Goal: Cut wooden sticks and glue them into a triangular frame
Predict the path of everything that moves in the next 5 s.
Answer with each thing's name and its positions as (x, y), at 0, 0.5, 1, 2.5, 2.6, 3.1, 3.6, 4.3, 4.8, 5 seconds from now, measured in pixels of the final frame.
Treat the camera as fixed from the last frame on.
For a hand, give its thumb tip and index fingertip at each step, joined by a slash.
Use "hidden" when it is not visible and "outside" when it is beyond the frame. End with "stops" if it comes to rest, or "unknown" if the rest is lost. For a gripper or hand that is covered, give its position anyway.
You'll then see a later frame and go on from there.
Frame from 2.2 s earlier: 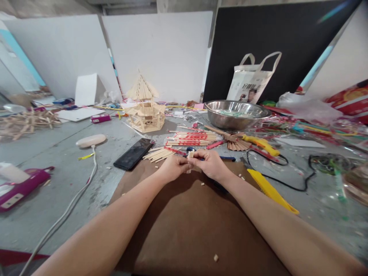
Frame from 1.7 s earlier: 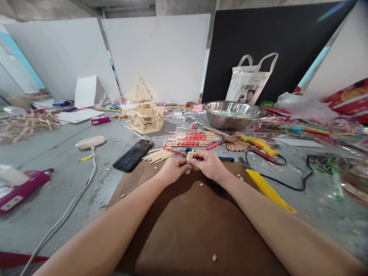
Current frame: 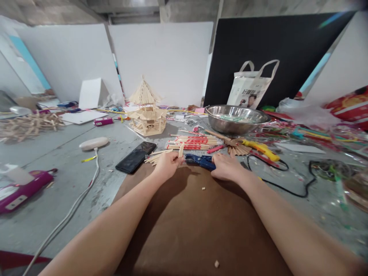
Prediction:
blue ratchet cutter: (204, 162) (199, 149) (194, 154) stops
left hand: (184, 157)/(180, 165) (176, 156)/(175, 159) (173, 157)/(173, 158) (177, 157)/(174, 161) (177, 158)/(174, 161) (177, 158)/(174, 161) (176, 152)/(174, 157) (181, 156)/(181, 148) (181, 149)/(182, 151) (181, 149)/(183, 152)
right hand: (215, 170)/(214, 164) (207, 161)/(206, 148) (202, 166)/(201, 156) (202, 165)/(204, 163) (202, 165)/(204, 162) (201, 164)/(205, 161) (202, 164)/(206, 158) (201, 164)/(205, 158) (201, 166)/(201, 160) (201, 166)/(200, 159)

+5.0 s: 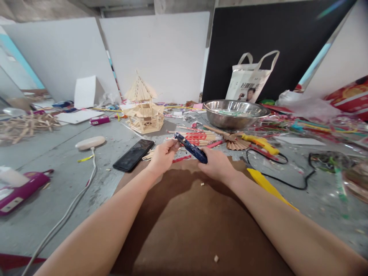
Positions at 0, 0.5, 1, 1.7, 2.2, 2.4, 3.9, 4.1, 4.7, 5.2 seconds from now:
blue ratchet cutter: (193, 149) (195, 149) (196, 151) (196, 152) (196, 152) (196, 153) (195, 152) (197, 150) (210, 145) (216, 144)
left hand: (179, 145)/(181, 148) (181, 145)/(185, 147) (183, 149)/(184, 154) (182, 150)/(181, 155) (183, 151)/(179, 155) (183, 151)/(176, 157) (181, 148)/(180, 152) (179, 147)/(180, 152) (169, 153)/(170, 152) (166, 154)/(168, 153)
right hand: (199, 162)/(199, 155) (203, 162)/(198, 150) (206, 164)/(197, 149) (206, 164)/(198, 152) (206, 164)/(197, 151) (206, 164)/(197, 151) (201, 163)/(200, 159) (202, 160)/(203, 157) (207, 154)/(221, 145) (214, 149)/(224, 140)

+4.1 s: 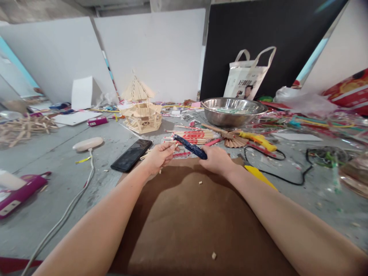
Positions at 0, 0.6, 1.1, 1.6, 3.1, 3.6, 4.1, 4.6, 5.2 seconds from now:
blue ratchet cutter: (192, 148) (206, 143) (212, 142) (225, 145) stops
red printed chopstick wrapper: hidden hidden hidden hidden (173, 148) (166, 143) (166, 141) (170, 142) (177, 143)
long wooden chopstick: hidden hidden hidden hidden (161, 143) (154, 141) (153, 139) (159, 142) (166, 144)
left hand: (176, 146)/(178, 151) (167, 153)/(168, 152) (164, 153)/(166, 153) (193, 174)/(193, 166) (169, 140)/(172, 146) (157, 136)/(161, 141) (156, 135)/(161, 139) (163, 139)/(165, 140) (167, 142)/(168, 141)
right hand: (200, 158)/(201, 155) (205, 152)/(219, 143) (212, 148)/(222, 138) (201, 149)/(197, 146) (190, 155)/(188, 148) (191, 247)/(171, 214) (166, 184)/(162, 175) (196, 152)/(193, 152) (204, 134)/(200, 144)

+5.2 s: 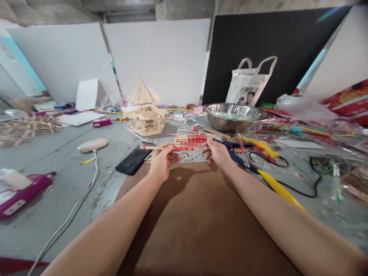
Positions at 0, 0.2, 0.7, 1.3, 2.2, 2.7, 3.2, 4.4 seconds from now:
red printed chopstick wrapper: (183, 148) (189, 152) (198, 153) (199, 156) (197, 157) (193, 152) hidden (336, 218)
long wooden chopstick: (171, 148) (180, 152) (195, 154) (205, 153) (208, 151) (214, 148) (211, 139) (195, 145)
long wooden chopstick: hidden hidden hidden hidden hidden hidden (211, 137) (196, 147)
left hand: (174, 146)/(174, 145) (181, 151)/(182, 147) (186, 155)/(184, 163) (190, 159)/(189, 167) (191, 159)/(189, 166) (179, 153)/(177, 161) unknown
right hand: (209, 139)/(204, 149) (205, 143)/(201, 148) (219, 139)/(215, 144) (212, 143)/(208, 147) (205, 147)/(197, 152) (237, 137)/(224, 141) (241, 138)/(229, 140) (214, 143)/(210, 146)

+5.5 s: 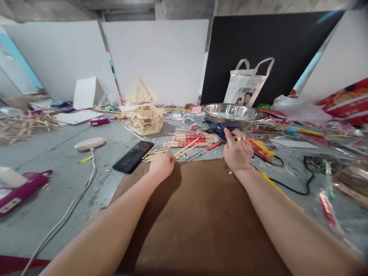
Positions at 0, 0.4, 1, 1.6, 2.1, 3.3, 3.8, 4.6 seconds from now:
blue ratchet cutter: (221, 131) (206, 148) stops
long wooden chopstick: (185, 150) (171, 138) (179, 164) (189, 174) (199, 146) (195, 147) (189, 145) (188, 145)
long wooden chopstick: (186, 151) (172, 139) (181, 145) (181, 151) (187, 140) (192, 177) stops
left hand: (174, 157)/(171, 162) (165, 150)/(164, 155) (170, 155)/(168, 157) (170, 158)/(168, 160) (189, 157)/(184, 163) (185, 160)/(190, 156) (191, 161)/(194, 158) (190, 160)/(186, 170)
right hand: (228, 142)/(224, 130) (211, 153)/(206, 146) (204, 156)/(201, 154) (195, 164)/(190, 164) (193, 151)/(191, 153) (190, 159)/(188, 159) (187, 165)/(186, 169) (186, 170)/(185, 175)

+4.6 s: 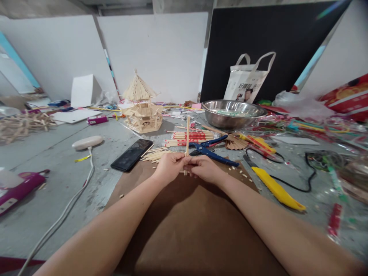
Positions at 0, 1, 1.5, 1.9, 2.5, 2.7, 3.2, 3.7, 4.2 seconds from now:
blue ratchet cutter: (208, 150) (204, 136) (209, 126) (208, 131) (193, 144) (192, 146) (186, 151) stops
long wooden chopstick: (187, 143) (180, 143) (178, 142) (181, 145) (176, 131) (177, 132) (184, 136) (186, 135) (186, 134)
short wooden stick: (186, 163) (182, 163) (179, 161) (182, 166) (172, 146) (171, 146) hidden hidden hidden
left hand: (189, 158)/(185, 168) (187, 153)/(185, 160) (184, 152)/(183, 157) (189, 155)/(187, 159) (174, 147)/(172, 155) (173, 147)/(170, 154) stops
right hand: (185, 168)/(184, 173) (215, 147)/(215, 143) (207, 149)/(206, 147) (206, 153)/(201, 151) (201, 157)/(200, 141) (200, 160)/(199, 143) (196, 162)/(194, 146) (197, 161)/(195, 146) (197, 161)/(196, 150)

